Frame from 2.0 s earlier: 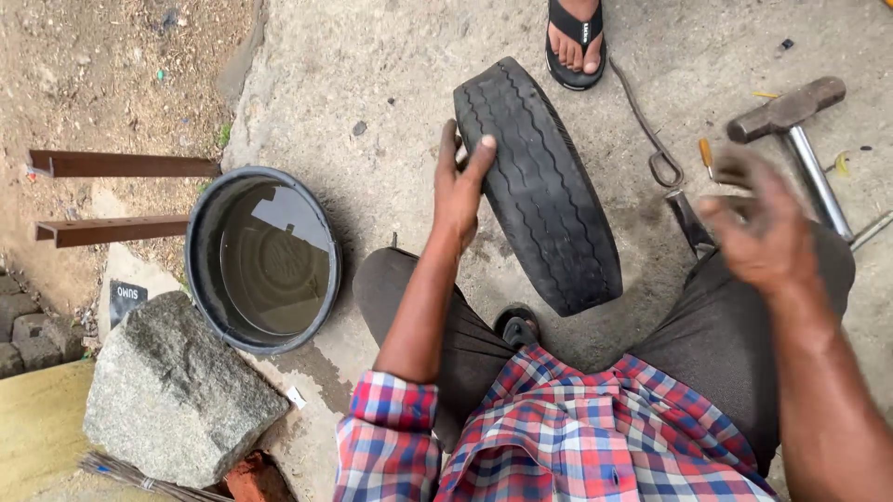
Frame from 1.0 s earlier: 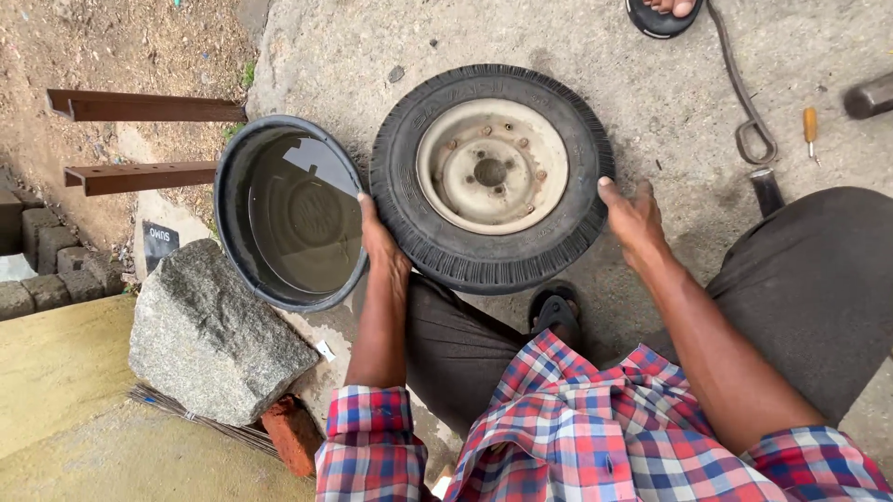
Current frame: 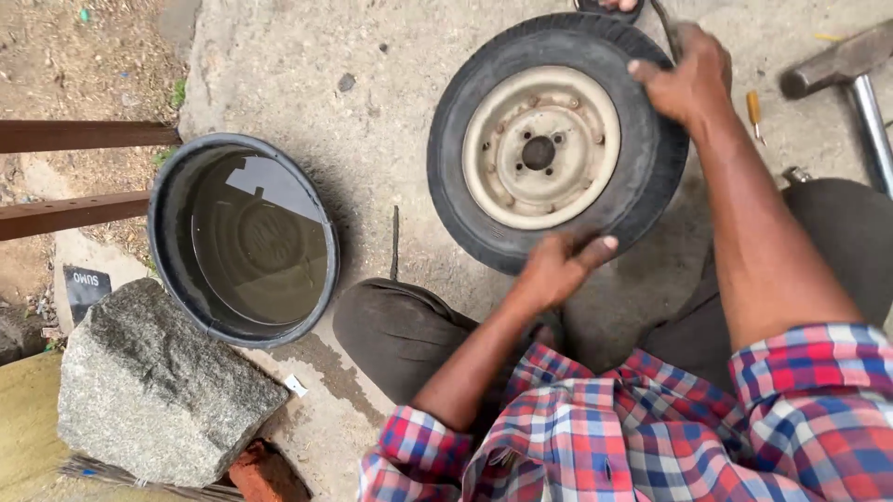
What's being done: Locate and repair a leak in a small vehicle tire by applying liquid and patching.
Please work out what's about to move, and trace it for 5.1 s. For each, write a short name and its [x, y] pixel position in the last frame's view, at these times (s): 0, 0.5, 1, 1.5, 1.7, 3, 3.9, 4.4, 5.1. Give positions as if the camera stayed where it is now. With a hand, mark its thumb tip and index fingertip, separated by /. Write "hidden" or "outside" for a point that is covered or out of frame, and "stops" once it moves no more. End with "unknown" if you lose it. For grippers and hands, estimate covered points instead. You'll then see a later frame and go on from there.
small tire on cream rim: [553, 146] [537, 94] [529, 128] [509, 106] [508, 106] [515, 109] stops
small orange-handled valve tool: [755, 112] [755, 112] [755, 112] [755, 112] [755, 112] [784, 117] [785, 135] [777, 143] [557, 108]
left hand: [606, 239]/[602, 229] [537, 147]/[532, 127] [536, 167]/[525, 149] [537, 126]/[513, 116] [516, 114]/[507, 110] [512, 166]/[504, 170] [496, 178]/[491, 162] [503, 177]/[502, 170] [526, 182]/[481, 145]
right hand: [629, 69]/[669, 27] [618, 135]/[681, 78] [600, 175]/[672, 142] [591, 144]/[656, 119] [591, 144]/[659, 115] [779, 135]/[782, 121] [768, 147]/[780, 139] [773, 167]/[778, 151] [549, 129]/[553, 123]

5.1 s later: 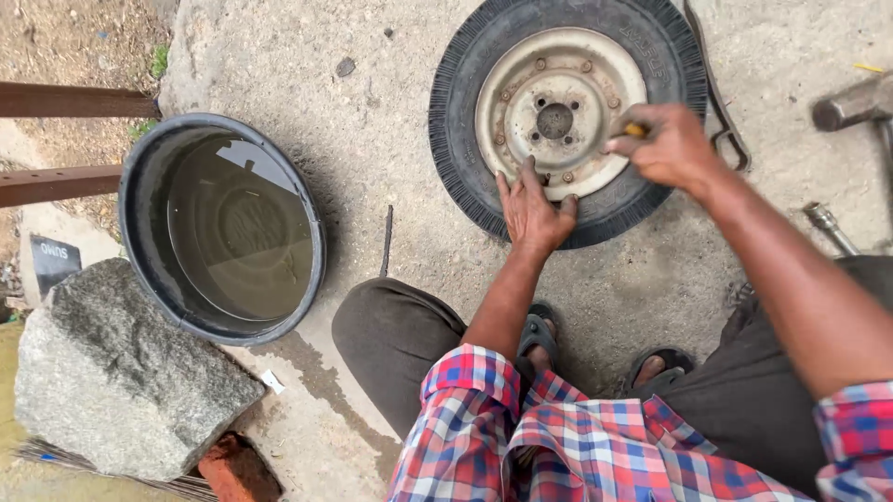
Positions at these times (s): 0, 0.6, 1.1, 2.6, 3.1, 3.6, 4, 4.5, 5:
small orange-handled valve tool: [631, 130] [573, 165] [592, 137] [556, 154] hidden hidden hidden hidden [531, 172]
left hand: [572, 200]/[528, 154] [569, 197]/[527, 156] [562, 190]/[532, 165] [554, 187]/[535, 172] [552, 180]/[539, 172] [544, 172]/[536, 167] [542, 177]/[533, 177] [538, 172]/[532, 173] [538, 180]/[534, 179]
right hand: [610, 148]/[612, 141] [559, 178]/[554, 169] [577, 149]/[570, 134] [539, 164]/[546, 141] [542, 158]/[541, 144] [534, 164]/[528, 141] [529, 166]/[522, 140] [528, 163]/[514, 138] [534, 171]/[532, 145]

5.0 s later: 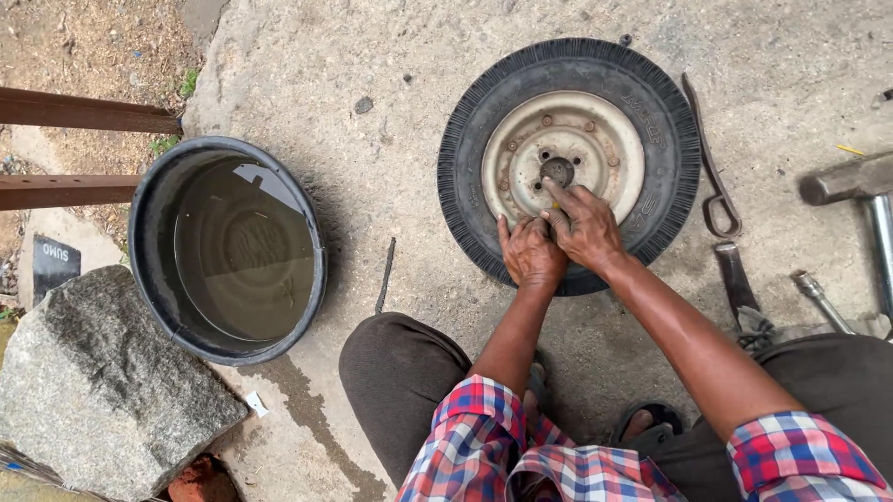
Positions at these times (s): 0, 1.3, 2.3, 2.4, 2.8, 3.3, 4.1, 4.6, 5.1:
small orange-handled valve tool: [546, 215] hidden [560, 207] [561, 209] [658, 224] [776, 242] stops
air hose inflator with metal wand: hidden hidden hidden hidden hidden outside outside [876, 253] [725, 129]
left hand: [553, 223]/[548, 222] [552, 217]/[548, 220] [550, 219]/[547, 222] [551, 220]/[547, 222] [551, 231]/[549, 224] [551, 212]/[549, 205] [557, 198]/[544, 200] [582, 225]/[557, 172] [598, 232]/[556, 161]
right hand: [550, 214]/[550, 190] [552, 208]/[544, 190] [552, 208]/[550, 200] [552, 209]/[549, 201] [752, 149]/[760, 151] outside outside unknown

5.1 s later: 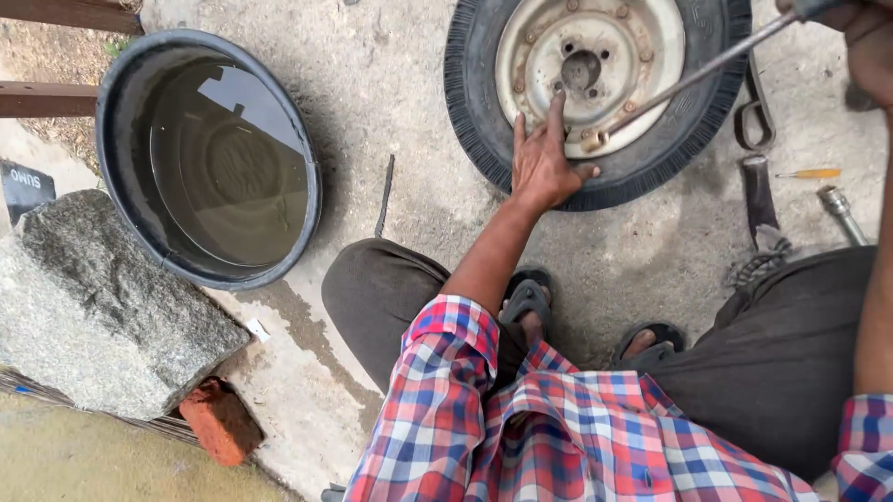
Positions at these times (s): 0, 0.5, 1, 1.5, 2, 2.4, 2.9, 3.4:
air hose inflator with metal wand: [760, 38] [685, 48] [673, 72] [670, 70] [670, 69] [667, 74] [664, 73] [660, 70]
left hand: [603, 170]/[556, 88] [605, 185]/[563, 102] [598, 182]/[567, 113] stops
right hand: [883, 13]/[872, 14] outside [713, 38]/[747, 9] [714, 28]/[751, 7] [710, 28]/[723, 25] [705, 42]/[746, 15] [699, 32]/[728, 27] [703, 23]/[707, 43]

